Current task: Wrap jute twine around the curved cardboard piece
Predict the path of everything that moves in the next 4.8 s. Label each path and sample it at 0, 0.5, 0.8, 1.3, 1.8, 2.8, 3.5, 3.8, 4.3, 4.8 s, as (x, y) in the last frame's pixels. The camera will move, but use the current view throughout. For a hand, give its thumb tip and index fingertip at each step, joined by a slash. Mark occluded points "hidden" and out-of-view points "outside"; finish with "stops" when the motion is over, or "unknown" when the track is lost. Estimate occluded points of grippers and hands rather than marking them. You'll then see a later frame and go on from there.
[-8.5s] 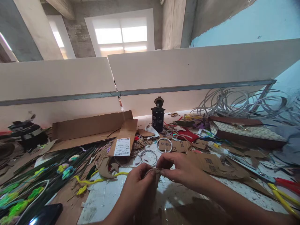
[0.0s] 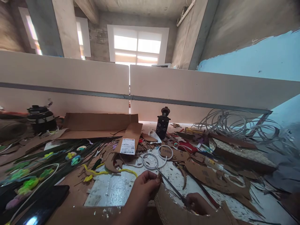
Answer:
curved cardboard piece: (173, 212) (173, 213) (173, 213) (163, 209) (150, 204) (148, 196) (152, 176) (156, 185) (160, 180) (164, 179)
yellow-handled scissors: hidden hidden hidden (212, 184) (214, 182) (218, 176) stops
left hand: (162, 181)/(157, 181) (162, 183)/(157, 183) (162, 184)/(157, 184) (160, 173)/(155, 173) (159, 173)/(155, 176) (159, 175)/(154, 177) (158, 169)/(156, 173) (163, 177)/(160, 181) (161, 172)/(155, 181) (161, 173)/(154, 182)

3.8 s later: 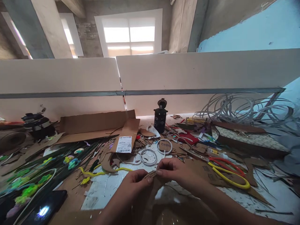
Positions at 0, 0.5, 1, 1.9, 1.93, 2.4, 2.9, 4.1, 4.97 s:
curved cardboard piece: (150, 186) (154, 180) (158, 178) (158, 181) (157, 180) (160, 179) (161, 158) (160, 148) (146, 178)
left hand: (157, 177)/(156, 181) (154, 172)/(150, 180) (155, 173)/(149, 182) (154, 173)/(153, 181) (153, 170)/(154, 179) (154, 173)/(156, 178) unknown
right hand: (155, 172)/(159, 174) (157, 167)/(160, 173) (158, 165)/(162, 175) (157, 171)/(158, 179) (158, 170)/(158, 178) (157, 169)/(159, 176) (168, 151)/(165, 154) (171, 147)/(168, 145) (157, 182)/(156, 186)

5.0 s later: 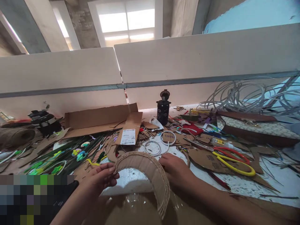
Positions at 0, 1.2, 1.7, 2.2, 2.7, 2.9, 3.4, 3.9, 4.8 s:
curved cardboard piece: (150, 167) (163, 185) (163, 187) (163, 189) stops
left hand: (117, 168)/(113, 167) (150, 178)/(149, 176) (150, 178)/(148, 177) (150, 178)/(149, 179) (153, 178)/(151, 179) (156, 185)/(152, 183) (154, 183)/(151, 182) (153, 183)/(151, 180) (153, 180)/(149, 181)
right hand: (160, 171)/(160, 174) (156, 174)/(153, 175) (154, 175)/(151, 175) (155, 176)/(152, 177) (157, 178)/(152, 178) (158, 179)/(152, 178) (157, 179)/(153, 176) stops

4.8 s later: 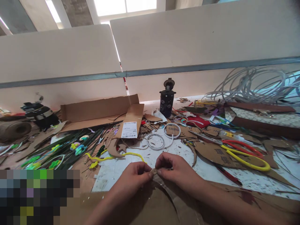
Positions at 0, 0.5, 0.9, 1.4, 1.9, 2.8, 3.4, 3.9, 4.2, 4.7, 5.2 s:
curved cardboard piece: (169, 186) (169, 186) (164, 176) (164, 174) (163, 178) (160, 182) (159, 180) stops
length of jute twine: (154, 172) (154, 173) (155, 163) (156, 161) (156, 165) (155, 170) (155, 168) (154, 166) (155, 167) stops
left hand: (157, 176)/(154, 177) (159, 175)/(154, 178) (155, 168)/(149, 171) (156, 167)/(148, 168) (157, 170)/(154, 173) unknown
right hand: (161, 173)/(157, 170) (158, 174)/(156, 170) (163, 163)/(161, 163) (165, 163)/(163, 166) (165, 167)/(163, 166) (163, 171)/(159, 172) (163, 170)/(160, 171) (165, 167)/(160, 168) (165, 166)/(160, 169) (165, 169)/(161, 170) (165, 165)/(162, 167)

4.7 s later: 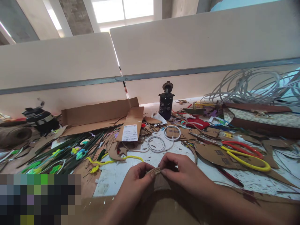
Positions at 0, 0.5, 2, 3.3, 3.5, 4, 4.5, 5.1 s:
curved cardboard piece: (161, 182) (161, 182) (161, 185) (163, 182) (166, 179) (160, 173) (158, 163) (156, 161)
length of jute twine: (157, 171) (158, 170) (157, 173) (158, 171) (165, 167) (164, 163) (159, 153) (155, 153)
left hand: (159, 173)/(157, 174) (157, 173)/(155, 174) (158, 175)/(156, 177) (157, 172)/(153, 176) (153, 169)/(150, 173) (148, 164)/(145, 169) (143, 157)/(139, 162) (143, 157)/(139, 162)
right hand: (166, 172)/(162, 173) (166, 168)/(163, 170) (167, 174)/(163, 173) (166, 166)/(165, 167) (172, 150)/(170, 151) (180, 162)/(176, 162) (177, 161)/(171, 156) (189, 147)/(181, 145)

